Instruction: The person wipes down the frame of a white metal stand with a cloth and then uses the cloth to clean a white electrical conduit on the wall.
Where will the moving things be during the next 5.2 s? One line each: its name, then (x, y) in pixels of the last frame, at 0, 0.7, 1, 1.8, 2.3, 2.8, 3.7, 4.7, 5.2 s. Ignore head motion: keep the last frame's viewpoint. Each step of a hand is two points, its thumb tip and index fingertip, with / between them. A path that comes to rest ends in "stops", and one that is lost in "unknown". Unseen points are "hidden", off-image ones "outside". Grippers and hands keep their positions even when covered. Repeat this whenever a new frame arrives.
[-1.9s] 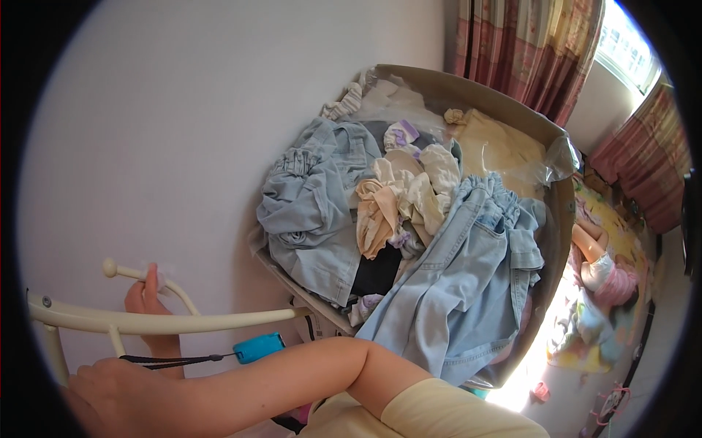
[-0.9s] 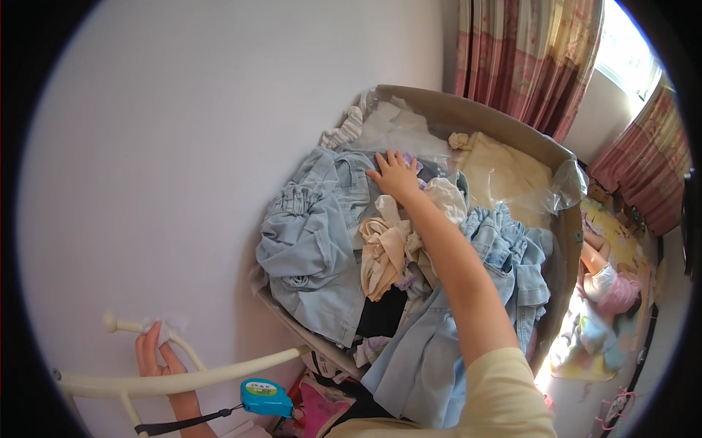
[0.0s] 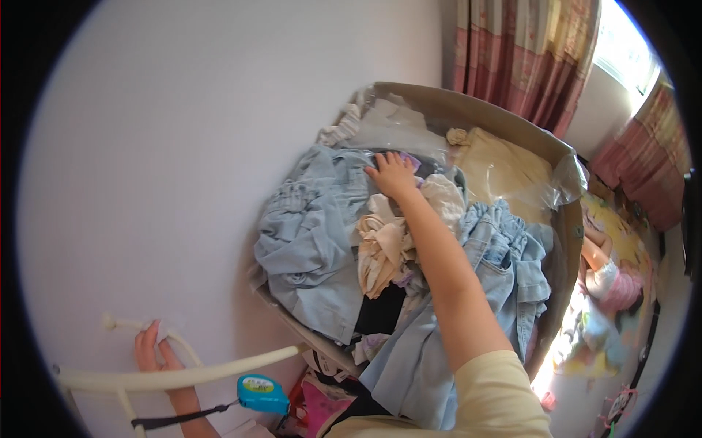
small white cloth: (162, 328) (203, 351) (209, 328) (193, 318) (214, 321) (236, 323) (229, 318) (218, 334) (219, 325)
left hand: (158, 340)/(153, 323) (202, 339)/(205, 328) (210, 342)/(216, 327) (194, 323)/(186, 312) (151, 303)/(148, 291) (231, 329)/(245, 321) (225, 326)/(224, 296) (198, 330)/(210, 313) (220, 335)/(231, 333)
right hand: (366, 170)/(378, 155) (140, 321)/(134, 285) unknown

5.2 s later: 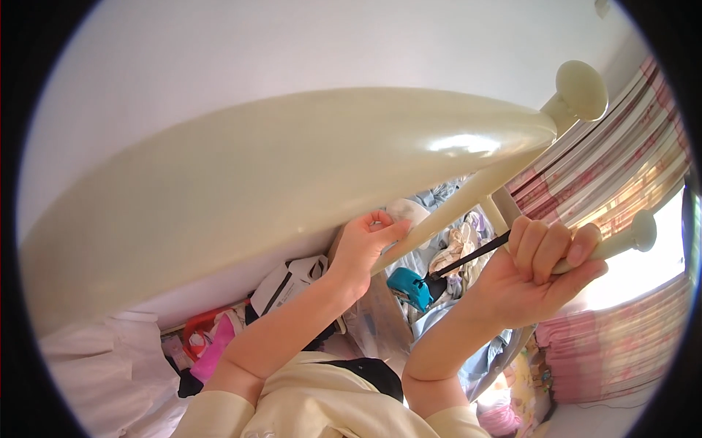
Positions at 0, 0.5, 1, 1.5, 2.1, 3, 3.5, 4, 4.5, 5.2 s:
small white cloth: (407, 212) (403, 208) (399, 240) (403, 206) (407, 157) (407, 147) (407, 148) (395, 144) (393, 156) (375, 236)
left hand: (404, 220)/(401, 225) (421, 218)/(418, 215) (392, 230)/(398, 208) (394, 192)/(387, 173) (418, 130)/(413, 119) (440, 127)/(434, 124) (434, 134)/(430, 123) (436, 109)/(434, 120) (396, 106)/(429, 125) (374, 221)/(390, 230)

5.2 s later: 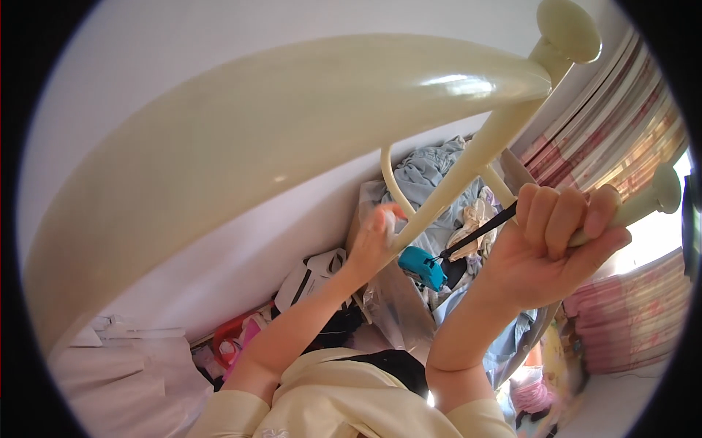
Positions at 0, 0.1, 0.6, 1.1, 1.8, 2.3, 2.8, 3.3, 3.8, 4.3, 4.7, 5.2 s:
small white cloth: (389, 223) (373, 205) (405, 236) (371, 258) hidden hidden hidden (309, 332) (315, 330) (266, 351) (236, 384) (215, 405)
left hand: (380, 211)/(400, 217) (357, 187)/(371, 182) (413, 241)/(423, 225) (379, 262)/(374, 244) (289, 229)/(286, 220) (254, 294)/(246, 287) (235, 330)/(228, 322) (224, 378)/(222, 371) (249, 410)/(246, 405) (257, 394)/(248, 384) (244, 400)/(227, 378) (206, 405)/(204, 398)
right hand: (631, 243)/(586, 232) (633, 246)/(589, 234) (633, 252)/(590, 240) (631, 246)/(586, 230) (631, 229)/(586, 235) (615, 231)/(587, 215) unknown

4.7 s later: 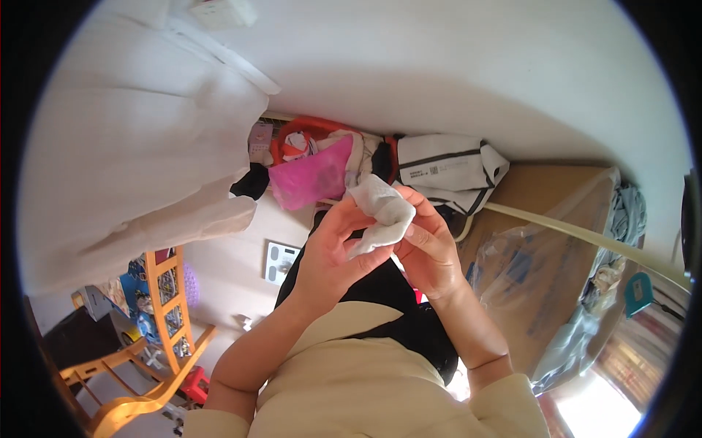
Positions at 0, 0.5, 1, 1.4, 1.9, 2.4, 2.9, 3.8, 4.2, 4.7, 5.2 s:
small white cloth: (381, 214) (351, 239) (239, 202) (246, 131) (241, 7) hidden hidden hidden hidden hidden hidden
white garment on a hanger: (132, 153) (132, 153) (132, 153) (132, 153) (149, 85) (146, 84) (156, 78) (160, 82) (162, 92) (163, 115) (156, 86)
left hand: (384, 252)/(364, 194) (333, 230)/(334, 210) (224, 166)/(226, 158) (177, 115)/(178, 103) (131, 95)/(115, 74) (169, 75)/(155, 52) (179, 59)/(166, 39) (172, 73)/(161, 54) (165, 82)/(154, 62) (165, 78)/(153, 56) (144, 65)/(133, 43)
right hand: (406, 222)/(396, 194) (366, 276)/(367, 201) (217, 205)/(231, 191) (248, 112)/(255, 99) (232, 10)/outside unknown

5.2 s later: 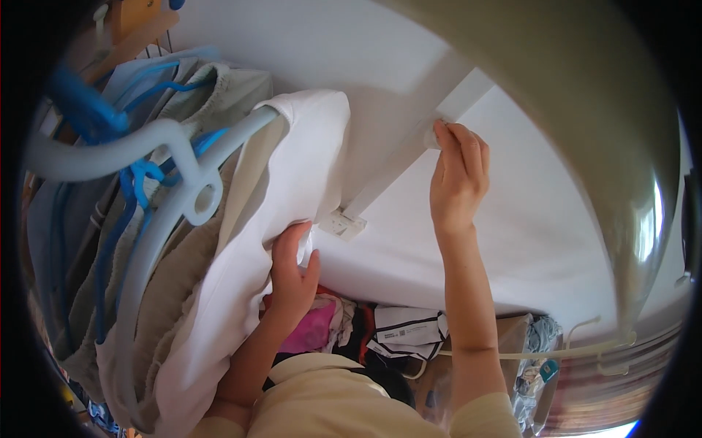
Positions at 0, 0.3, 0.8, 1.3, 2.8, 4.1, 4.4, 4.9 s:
small white cloth: (432, 137) (371, 186) (356, 208) (353, 215) (360, 248) (345, 247) (357, 227) (355, 228)
white garment on a hanger: (258, 241) (254, 238) (247, 243) (247, 242) (186, 208) (241, 192) (248, 184) (247, 187)
left hand: (312, 253)/(307, 223) (316, 243)/(315, 215) (327, 234)/(333, 210) (329, 233)/(333, 207) (312, 228)/(328, 206) (297, 208)/(317, 198) stops
right hand: (437, 146)/(433, 130) (378, 200)/(374, 186) (362, 220)/(358, 204) (360, 224)/(357, 211) (362, 252)/(358, 251) (340, 254)/(349, 250) (348, 235)/(360, 233) (348, 234)/(359, 234)

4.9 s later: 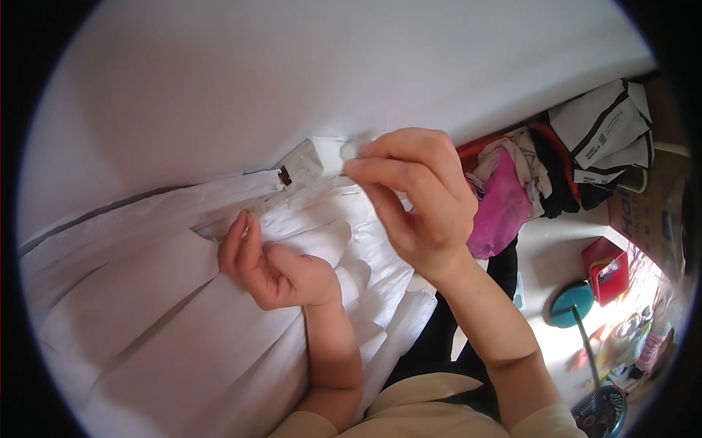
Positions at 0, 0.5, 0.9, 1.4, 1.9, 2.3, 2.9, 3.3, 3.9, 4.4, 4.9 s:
small white cloth: (353, 151) (385, 150) (328, 152) (375, 185) (328, 163) (309, 160) (316, 159) (340, 154) (323, 152) (341, 158) (375, 148)
white garment on a hanger: (197, 334) (190, 335) (177, 334) (180, 335) (182, 335) (183, 333) (191, 330) (194, 329) (190, 324) (189, 332) (187, 332)
left hand: (261, 243)/(250, 214) (261, 240)/(253, 216) (268, 240)/(266, 217) (272, 238)/(267, 214) (278, 237)/(270, 210) (298, 224)/(271, 214) (317, 193)/(279, 207) (327, 191)/(279, 207) (326, 185)/(278, 205) (321, 187)/(278, 206) (319, 189)/(275, 208)
right hand: (363, 170)/(369, 160) (400, 167)/(396, 153) (341, 210)/(332, 155) (382, 228)/(381, 193) (348, 217)/(337, 167) (325, 206)/(317, 160) (345, 185)/(318, 158) (361, 206)/(335, 166) (352, 182)/(316, 156) (337, 190)/(304, 157) (405, 179)/(379, 146)

